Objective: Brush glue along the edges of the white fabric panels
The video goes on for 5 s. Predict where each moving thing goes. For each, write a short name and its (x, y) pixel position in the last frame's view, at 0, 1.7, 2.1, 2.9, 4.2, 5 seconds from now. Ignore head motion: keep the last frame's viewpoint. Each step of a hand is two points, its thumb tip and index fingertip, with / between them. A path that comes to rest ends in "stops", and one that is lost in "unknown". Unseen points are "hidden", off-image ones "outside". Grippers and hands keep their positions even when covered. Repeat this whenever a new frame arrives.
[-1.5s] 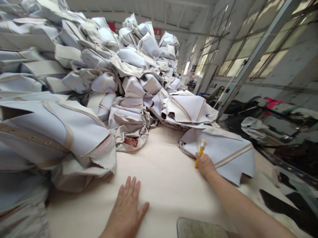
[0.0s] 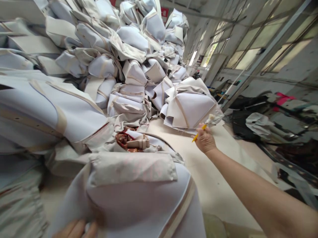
yellow glue brush: (203, 129) (231, 204) outside hidden hidden hidden
stack of white fabric panels: (191, 109) (209, 136) stops
right hand: (193, 135)/(196, 130) (218, 210)/(215, 202) outside unknown

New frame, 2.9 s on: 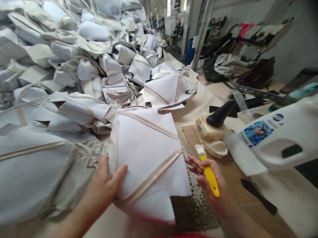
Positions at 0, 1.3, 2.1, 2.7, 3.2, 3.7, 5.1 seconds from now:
yellow glue brush: (209, 172) (251, 147) (245, 156) (249, 154) (255, 152) (257, 155) (188, 135)
right hand: (197, 175)/(201, 167) (245, 142)/(244, 150) (237, 153)/(235, 153) (237, 150)/(240, 150) (246, 146)/(248, 153) (242, 149)/(244, 152) (183, 134)/(185, 137)

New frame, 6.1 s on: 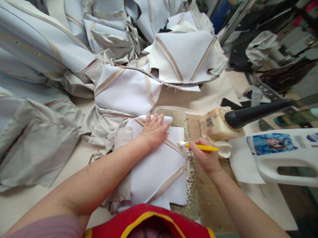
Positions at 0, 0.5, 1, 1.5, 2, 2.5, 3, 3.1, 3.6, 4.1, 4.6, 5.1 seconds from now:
yellow glue brush: (199, 147) (206, 153) (201, 163) (207, 165) (209, 189) (207, 220) (208, 199) (207, 219) (212, 214) (210, 181) (200, 144) (227, 139)
white fabric panel with beige stripes: (155, 165) (154, 165) (152, 164) (151, 161) (151, 160) (150, 159) (151, 158) (151, 158) (151, 160) (152, 171) (154, 166) (152, 167)
left hand: (168, 133)/(170, 123) (168, 134)/(170, 123) (174, 152)/(177, 141) (177, 194)/(176, 172) (164, 198)/(172, 177) (163, 196)/(172, 177) (164, 195)/(173, 178) (164, 195)/(172, 178) (164, 195)/(173, 177) (161, 143)/(164, 132) (161, 123)/(158, 117) (157, 128)/(157, 119)
right hand: (191, 144)/(192, 150) (197, 147)/(196, 152) (195, 159)/(196, 168) (198, 157)/(196, 162) (198, 180)/(199, 189) (198, 211)/(200, 224) (197, 190)/(197, 197) (195, 207)/(197, 217) (202, 204)/(200, 207) (200, 176)/(197, 179) (194, 138)/(192, 144) (220, 129)/(214, 134)

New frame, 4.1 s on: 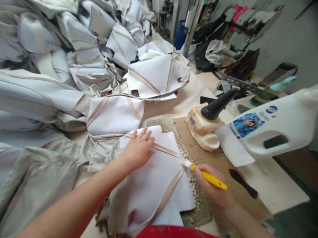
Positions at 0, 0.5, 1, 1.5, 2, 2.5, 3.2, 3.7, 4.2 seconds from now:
yellow glue brush: (205, 175) (188, 143) (204, 132) (237, 145) (224, 151) (182, 125) (181, 127) (188, 135) (194, 141)
white fabric panel with beige stripes: (152, 182) (155, 177) (150, 178) (134, 117) (155, 172) (155, 168) stops
left hand: (153, 152)/(155, 142) (151, 134)/(147, 130) (146, 140)/(145, 132) (126, 158)/(135, 142) (174, 166)/(173, 157) (170, 151)/(168, 139) (169, 148)/(168, 139) (167, 148)/(168, 144) (167, 148)/(167, 145)
right hand: (195, 173)/(194, 176) (181, 140)/(182, 145) (196, 126)/(194, 131) (227, 140)/(221, 136) (213, 144)/(209, 149) (173, 122)/(175, 129) (174, 125)/(177, 132) (179, 133)/(182, 141) (183, 138)/(187, 145)

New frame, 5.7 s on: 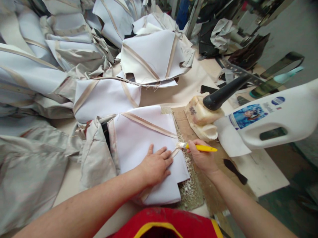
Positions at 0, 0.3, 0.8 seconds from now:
yellow glue brush: (198, 147) (202, 164) (207, 164)
right hand: (189, 143)/(189, 151) (191, 158)/(193, 170) (195, 158)/(194, 167)

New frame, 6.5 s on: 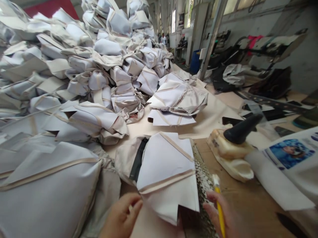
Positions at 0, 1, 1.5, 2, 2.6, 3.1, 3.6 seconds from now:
yellow glue brush: (219, 206) (221, 218) (286, 174) (288, 184) (291, 197) (293, 199) (249, 166)
white fabric panel with beige stripes: (164, 173) (171, 195) (172, 192) (171, 191) (171, 192) (172, 195) (174, 197)
right hand: (206, 207)/(207, 197) (218, 226)/(211, 215) (272, 167)/(265, 172) unknown

